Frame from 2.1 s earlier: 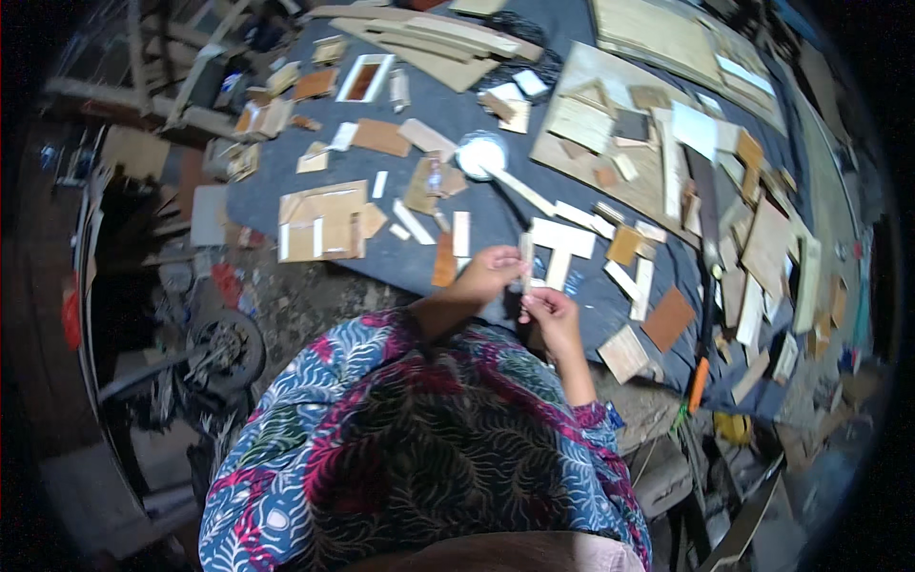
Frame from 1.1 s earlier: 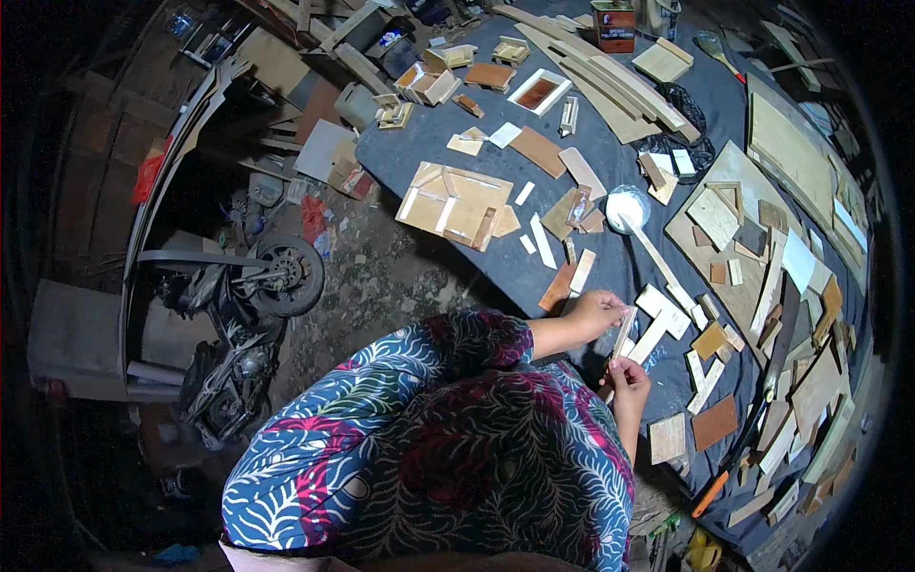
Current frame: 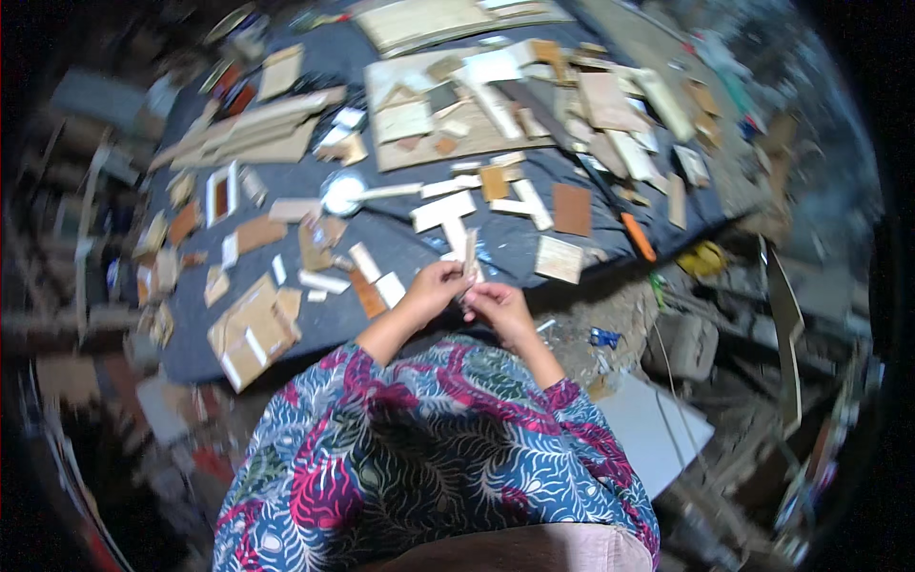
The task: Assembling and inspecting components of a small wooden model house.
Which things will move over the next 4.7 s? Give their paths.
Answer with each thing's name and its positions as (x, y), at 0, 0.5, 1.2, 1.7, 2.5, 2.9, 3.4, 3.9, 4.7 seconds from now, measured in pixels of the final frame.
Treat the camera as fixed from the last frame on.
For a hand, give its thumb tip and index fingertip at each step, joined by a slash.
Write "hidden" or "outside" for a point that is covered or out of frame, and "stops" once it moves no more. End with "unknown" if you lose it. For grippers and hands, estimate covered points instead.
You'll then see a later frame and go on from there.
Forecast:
short thin wood strip: (470, 260) (512, 337) (585, 257) (569, 256) (568, 259) (564, 267) (562, 268) (579, 253) (580, 219)
pale square wood block: (558, 259) (558, 259) (556, 261) (565, 257) (564, 258) (559, 258) (559, 258) (577, 249) (581, 212)
hand saw with orange and black handle: (579, 157) (579, 157) (579, 157) (579, 157) (592, 151) (592, 191) (597, 177) (601, 196) (645, 225)
left hand: (475, 277)/(478, 273) (503, 329)/(510, 312) (545, 276)/(528, 256) (546, 263)/(533, 244) (549, 250)/(536, 238) (541, 261)/(531, 253) (536, 266)/(526, 260) (557, 244)/(550, 232) (559, 207)/(549, 195)
right hand: (472, 296)/(468, 295) (523, 347)/(526, 328) (580, 268)/(585, 258) (563, 271)/(567, 261) (618, 213)/(626, 203) (600, 266)/(601, 259) (570, 270)/(573, 254) (580, 279)/(587, 273) (633, 285)/(635, 285)

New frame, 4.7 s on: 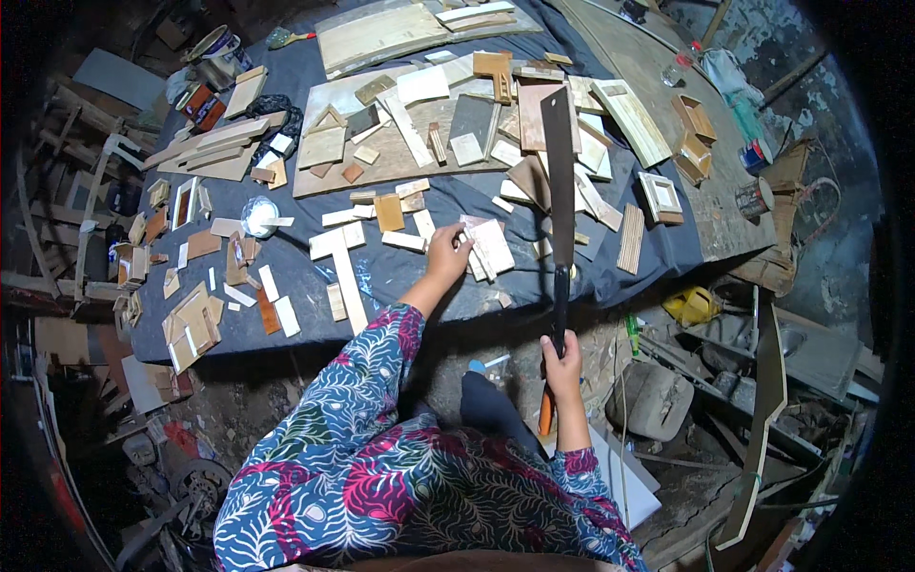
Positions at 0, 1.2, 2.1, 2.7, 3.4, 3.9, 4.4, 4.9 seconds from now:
hand saw with orange and black handle: (562, 269) (615, 310) (570, 274) (590, 137) (559, 129) stops
dark gray sandpaper sheet: (473, 123) (473, 116) (455, 102) (458, 89) (441, 162) (467, 170) (561, 129) (608, 164)
long wood strip with end tab: (493, 129) (487, 121) (454, 96) (458, 118) (450, 203) (462, 229) (394, 210) (393, 212)
left hand: (472, 241)/(463, 227) (462, 143)/(458, 141) (432, 113)/(445, 122) (422, 163)/(425, 137) (383, 216)/(410, 190) (406, 241)/(427, 220) (374, 248)/(378, 230) (397, 259)/(410, 246)
right hand: (546, 339)/(552, 338) (586, 380)/(589, 380) (560, 352)/(566, 349) (587, 199)/(600, 201) (513, 158)/(517, 171) (518, 175)/(528, 188) (609, 144)/(607, 157) (479, 236)/(483, 231)

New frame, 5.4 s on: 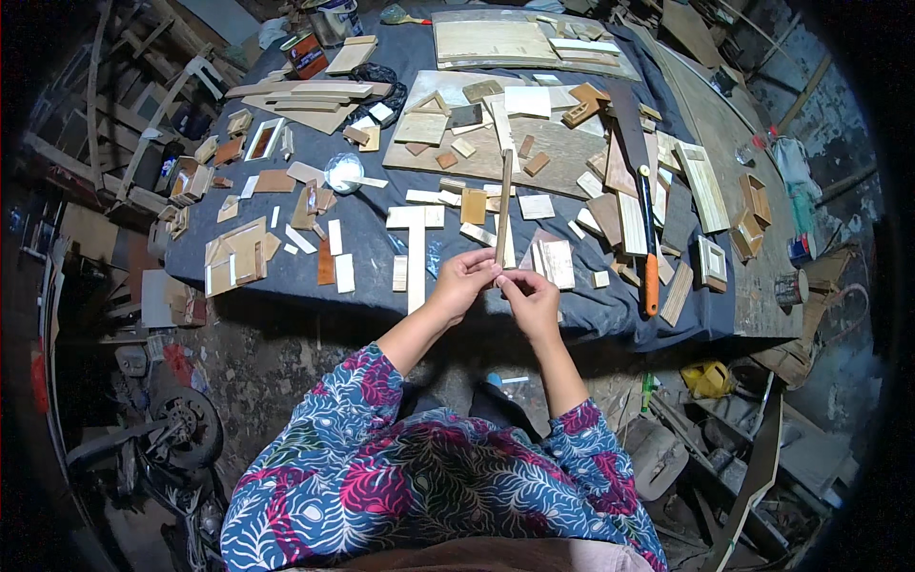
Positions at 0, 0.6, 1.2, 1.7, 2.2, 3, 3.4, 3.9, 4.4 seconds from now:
short thin wood strip: (543, 262) (537, 267) (429, 309) (373, 306) (372, 290) (339, 238) (354, 234) stops
long wood strip with end tab: (503, 210) (514, 253) (409, 305) (350, 300) (345, 287) (276, 293) (248, 325) (235, 321) (221, 295)
left hand: (497, 265)/(499, 252) (495, 296)/(493, 278) (398, 308)/(398, 286) (339, 294)/(348, 278) (329, 283)/(341, 268) (256, 293)/(262, 285) (243, 306)/(249, 294) (241, 319)/(240, 310) (228, 299)/(226, 289)
right hand: (501, 279)/(502, 276) (526, 281)/(528, 266) (438, 326)/(440, 310) (370, 323)/(378, 304) (370, 314)/(379, 308) (309, 265)/(317, 261) (284, 297)/(283, 272) (254, 309)/(247, 295) (325, 300)/(326, 286)

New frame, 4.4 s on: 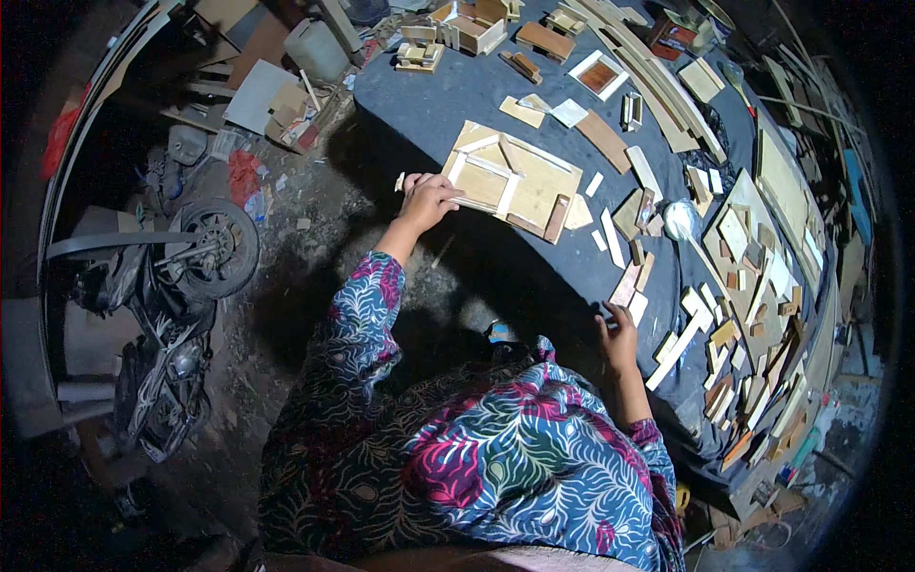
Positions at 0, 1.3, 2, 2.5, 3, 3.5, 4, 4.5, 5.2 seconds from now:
right hand: (598, 318)/(605, 304) (610, 365)/(614, 350) (610, 368)/(614, 354) (610, 372)/(616, 356) stops

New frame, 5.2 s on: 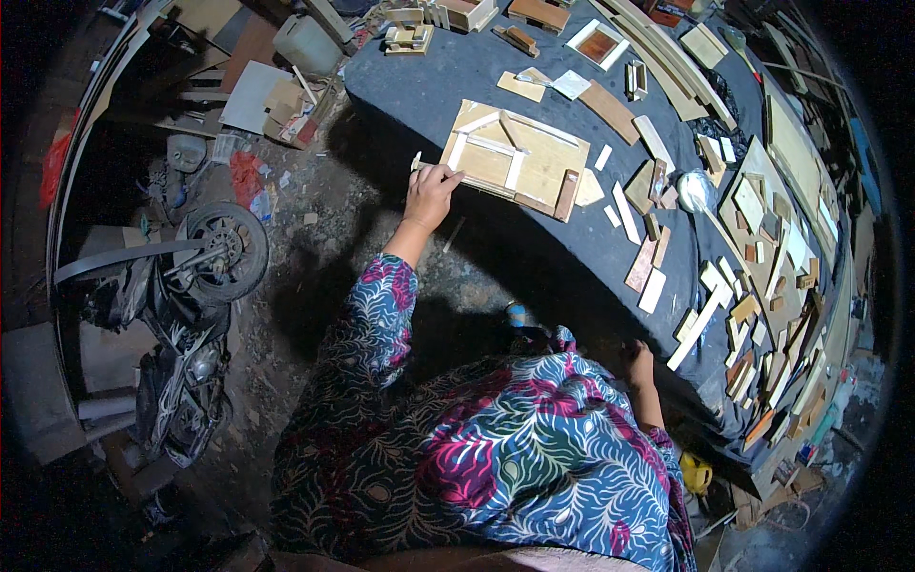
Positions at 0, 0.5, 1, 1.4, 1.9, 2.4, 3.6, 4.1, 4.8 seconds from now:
left hand: (451, 186)/(463, 177) (451, 187)/(462, 174) (454, 186)/(468, 176) (454, 191)/(470, 180) (436, 164)/(429, 145) (444, 181)/(434, 173) stops
right hand: (624, 354)/(631, 341) (598, 298)/(600, 287) (527, 236)/(529, 237) (510, 227)/(517, 203) (515, 234)/(519, 203) stops

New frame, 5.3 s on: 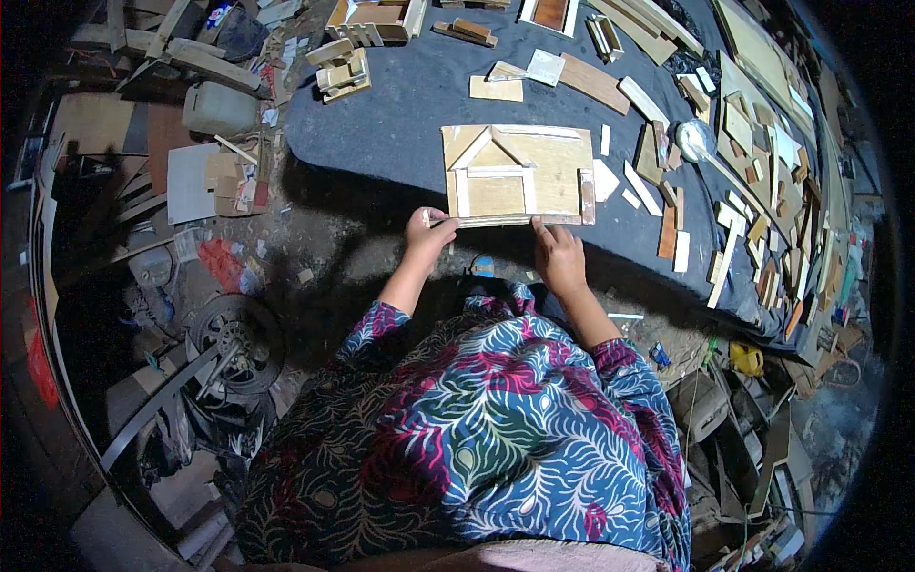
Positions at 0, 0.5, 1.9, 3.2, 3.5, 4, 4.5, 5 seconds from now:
pale square wood block: (766, 283) (766, 283) (766, 283) (766, 283) (766, 283) (757, 274) (739, 262) (731, 263)
long wood strip with end tab: (482, 220) (482, 220) (483, 220) (477, 238) (553, 248) (628, 266) (662, 272) (703, 301)
left hand: (457, 221)/(444, 215) (455, 220)/(443, 216) (458, 220)/(444, 214) (450, 238)/(441, 233) (509, 236)/(502, 224) (610, 271)/(604, 268) (652, 271)/(648, 265) (693, 309)/(690, 308)
right hand: (543, 248)/(537, 219) (544, 249)/(536, 219) (544, 248)/(538, 218) (545, 253)/(542, 241) (605, 279)/(610, 267) (749, 281)/(775, 285) (729, 275)/(752, 266) (781, 300)/(790, 295)

